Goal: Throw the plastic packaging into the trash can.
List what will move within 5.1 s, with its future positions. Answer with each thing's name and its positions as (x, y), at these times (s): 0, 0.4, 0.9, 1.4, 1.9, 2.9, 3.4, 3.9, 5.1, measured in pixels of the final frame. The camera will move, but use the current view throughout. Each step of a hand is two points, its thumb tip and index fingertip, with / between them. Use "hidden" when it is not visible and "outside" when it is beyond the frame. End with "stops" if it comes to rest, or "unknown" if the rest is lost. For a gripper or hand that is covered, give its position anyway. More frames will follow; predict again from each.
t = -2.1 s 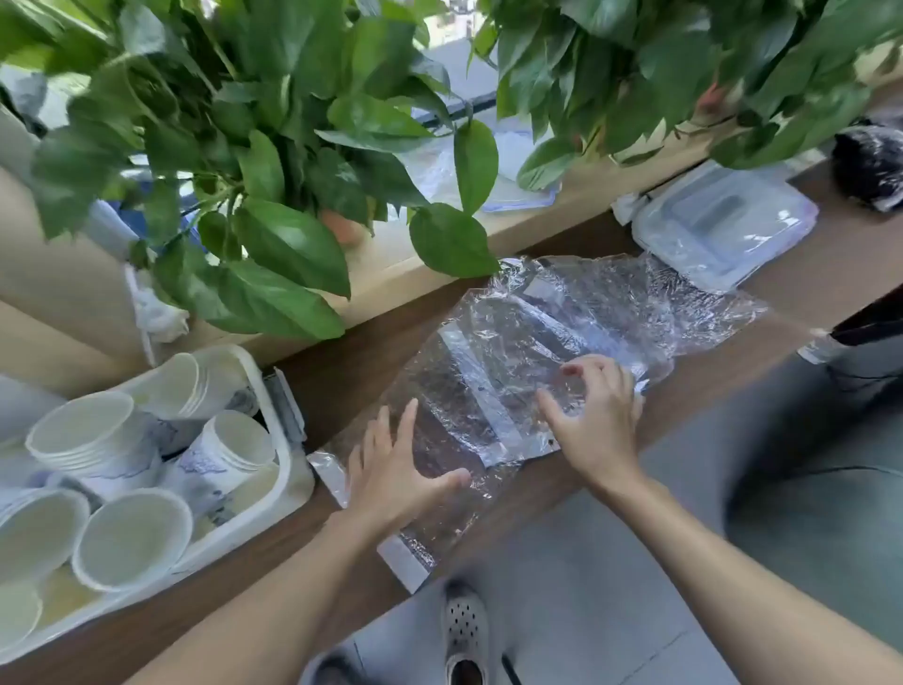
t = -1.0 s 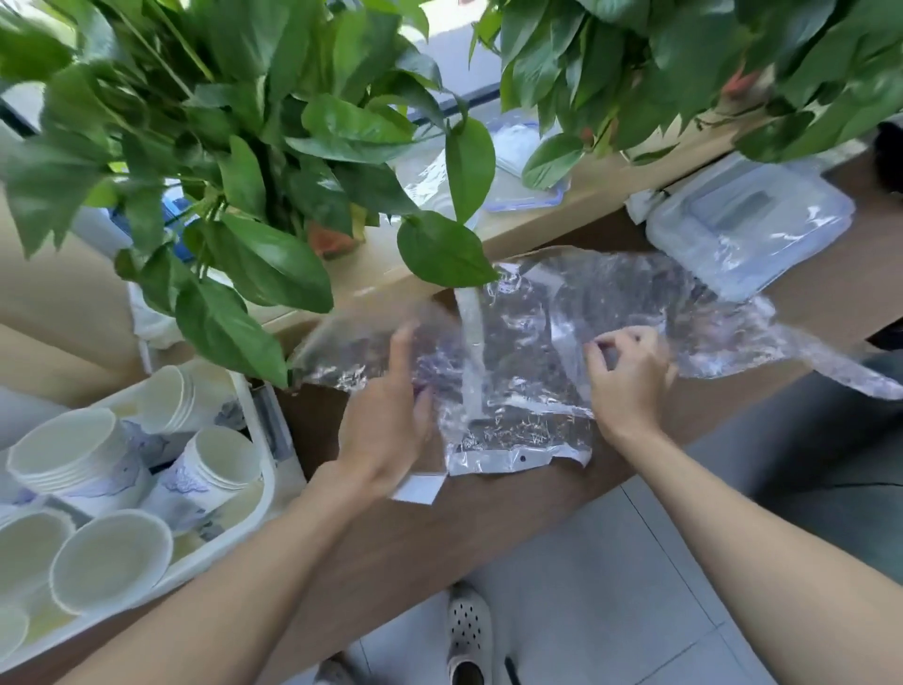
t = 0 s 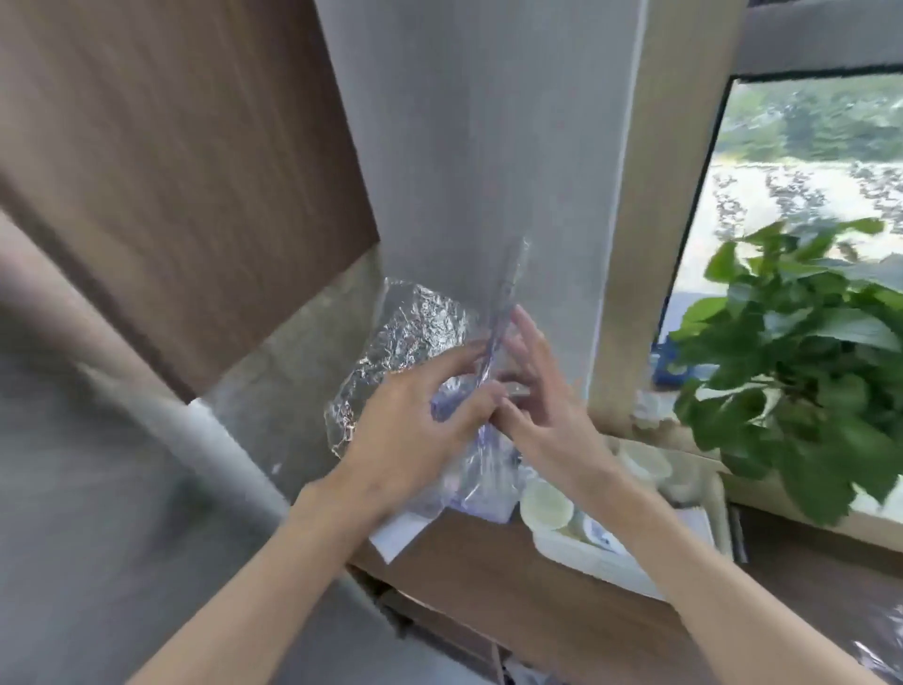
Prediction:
clear plastic bag with white strip: (399, 388) outside outside hidden outside outside outside stops
clear plastic wrapper: (490, 410) (79, 566) outside outside outside outside outside stops
left hand: (501, 381)/(501, 328) (26, 607)/(42, 574) outside unknown
right hand: (474, 388)/(509, 303) (11, 632)/(3, 464) outside outside outside outside unknown

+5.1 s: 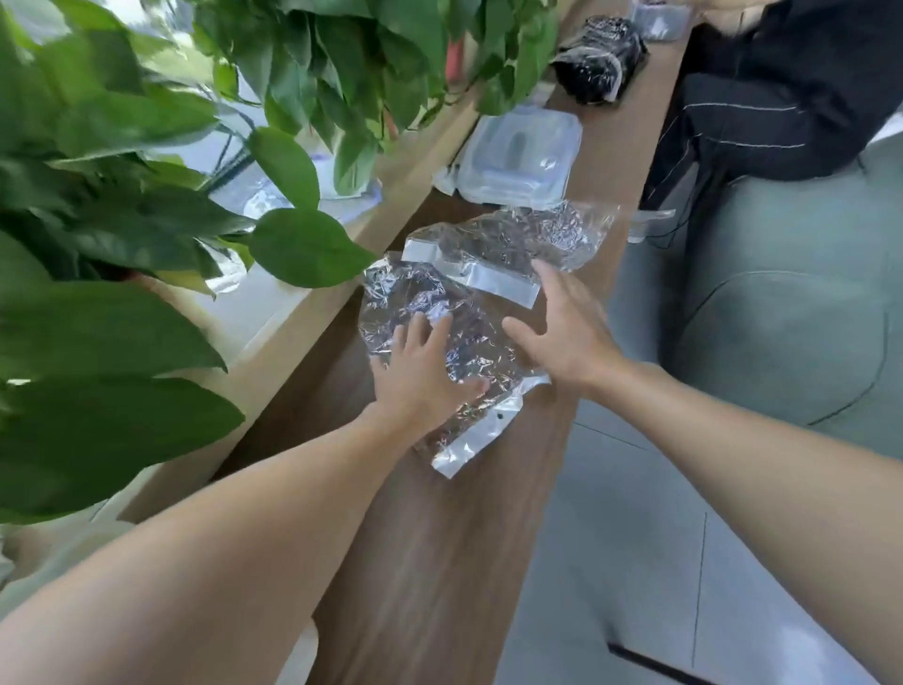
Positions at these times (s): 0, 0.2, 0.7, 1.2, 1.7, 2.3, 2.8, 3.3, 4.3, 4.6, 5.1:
clear plastic bag with punched white header: (444, 356) (444, 370) (419, 393) (417, 418) outside hidden hidden hidden outside outside outside
long clear plastic sleeve: (515, 247) (518, 258) (544, 284) (590, 338) (773, 592) hidden hidden hidden outside outside outside
left hand: (487, 379)/(448, 308) (469, 415)/(447, 333) (446, 439)/(428, 374) (432, 428)/(436, 351) (662, 637)/(884, 590) unknown
right hand: (505, 314)/(535, 256) (480, 309)/(504, 266) (471, 346)/(506, 282) (544, 385)/(550, 308) outside/(846, 544) unknown

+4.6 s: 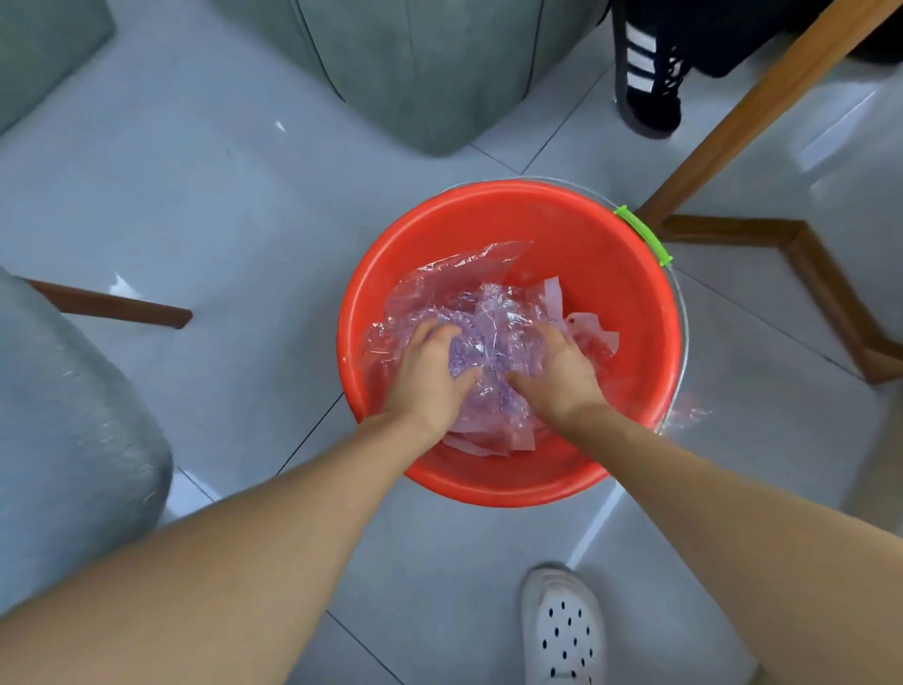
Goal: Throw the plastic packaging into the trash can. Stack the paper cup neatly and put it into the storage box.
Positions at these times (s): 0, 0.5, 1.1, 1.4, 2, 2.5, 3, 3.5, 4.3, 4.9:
clear plastic bag with punched white header: (459, 360) (448, 392) (448, 392) hidden hidden hidden hidden hidden hidden hidden
long clear plastic sleeve: (519, 353) (523, 398) (523, 398) hidden hidden hidden hidden hidden hidden hidden

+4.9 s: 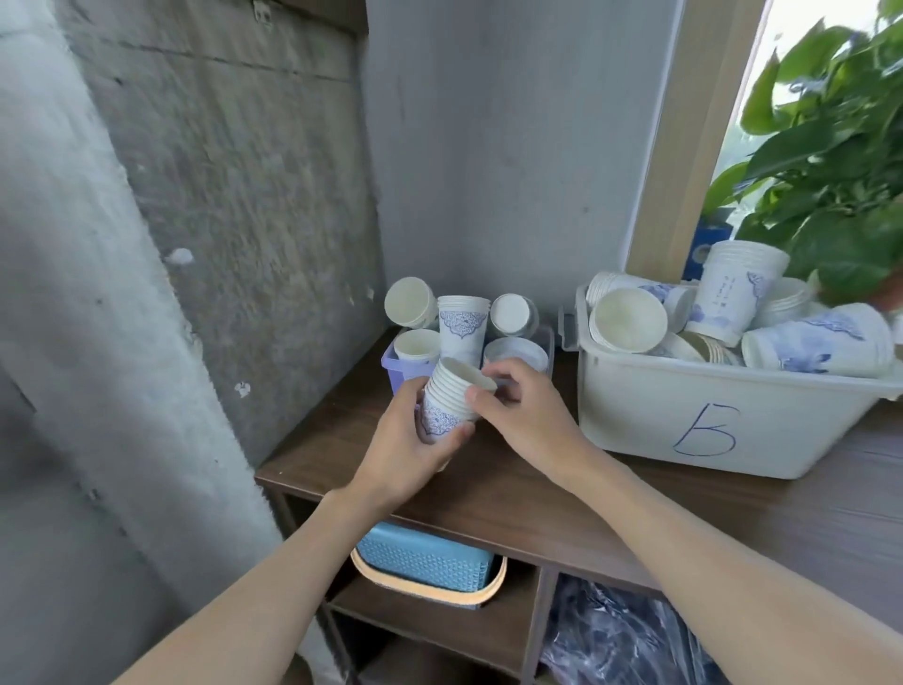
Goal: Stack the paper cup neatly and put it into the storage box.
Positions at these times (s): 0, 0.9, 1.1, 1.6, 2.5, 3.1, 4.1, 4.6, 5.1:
short stack of blue-patterned paper cups: (444, 412) (412, 401) (412, 403) (413, 405) (403, 409) (378, 403) (381, 398) (375, 402) (362, 407)
short stack of blue-patterned paper cups: (459, 386) (429, 375) (428, 376) (428, 377) (419, 387) (393, 385) (396, 381) hidden hidden
short stack of blue-patterned paper cups: (461, 328) (456, 326) (459, 331) (460, 309) (418, 361) (387, 354) (393, 353) hidden hidden
short stack of blue-patterned paper cups: (411, 304) (411, 304) (411, 304) (411, 304) (411, 304) (410, 306) (399, 304) (392, 349) (374, 348)
left hand: (472, 423)/(450, 388) (443, 414)/(402, 349) (444, 421)/(410, 365) (441, 424)/(410, 375) (442, 421)/(396, 355) (413, 409)/(363, 362) (422, 405)/(383, 366) (420, 408)/(380, 374) (392, 408)/(347, 378)
right hand: (465, 389)/(471, 375) (448, 328)/(460, 289) (468, 326)/(465, 307) (493, 295)/(488, 297) (423, 351)/(430, 329) (416, 331)/(413, 308) (413, 311)/(421, 302) (388, 349)/(395, 322) (426, 357)/(418, 338)

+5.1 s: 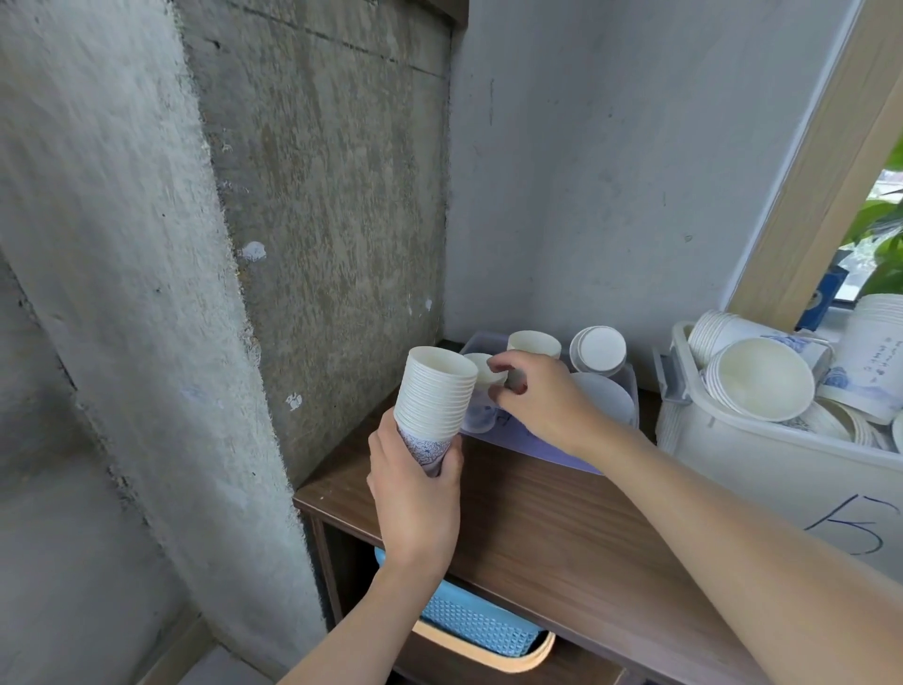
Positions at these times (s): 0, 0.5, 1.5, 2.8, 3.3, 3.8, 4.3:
short stack of blue-patterned paper cups: (426, 441) (431, 442) (452, 448) (436, 445) (445, 445) (460, 454) (453, 451)
short stack of blue-patterned paper cups: (483, 381) (491, 351) (481, 371) (462, 363) hidden hidden hidden
short stack of blue-patterned paper cups: (533, 347) (533, 347) (533, 347) (516, 332) (488, 332) (514, 361) (497, 352)
left hand: (453, 442)/(408, 403) (461, 441)/(414, 405) (487, 454)/(449, 405) (470, 444)/(425, 404) (481, 447)/(437, 404) (499, 460)/(465, 408) (491, 457)/(457, 406)
right hand: (495, 387)/(487, 364) (508, 368)/(496, 364) (494, 364)/(495, 352) (544, 330)/(532, 317) (514, 326)/(508, 312) (492, 356)/(506, 317) (542, 336)/(559, 313)

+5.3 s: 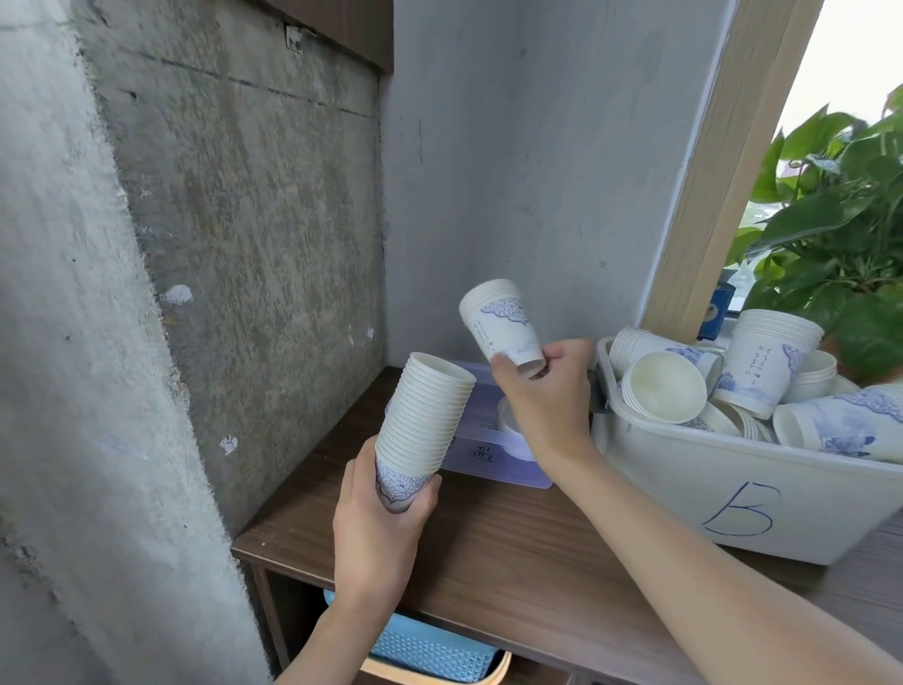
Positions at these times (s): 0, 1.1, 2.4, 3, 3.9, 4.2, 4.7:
short stack of blue-patterned paper cups: (502, 328) (452, 367) (401, 362) (405, 369) (418, 374) (398, 362) (389, 363)
stack of white plastic lids: (516, 428) (516, 428) (501, 410) (554, 481) (610, 542) stops
small clear plastic cup: hidden hidden hidden (531, 423) (513, 417) (508, 416) (501, 395)
left hand: (437, 483)/(399, 434) (452, 487)/(411, 432) (434, 477)/(385, 421) (442, 478)/(386, 424) (442, 487)/(396, 437) (431, 477)/(378, 429) (430, 472)/(370, 423)
right hand: (497, 357)/(540, 354) (420, 399)/(443, 355) (493, 390)/(504, 374) (572, 443)/(567, 453) (488, 407)/(495, 377) (505, 428)/(506, 398) (469, 397)/(494, 357)

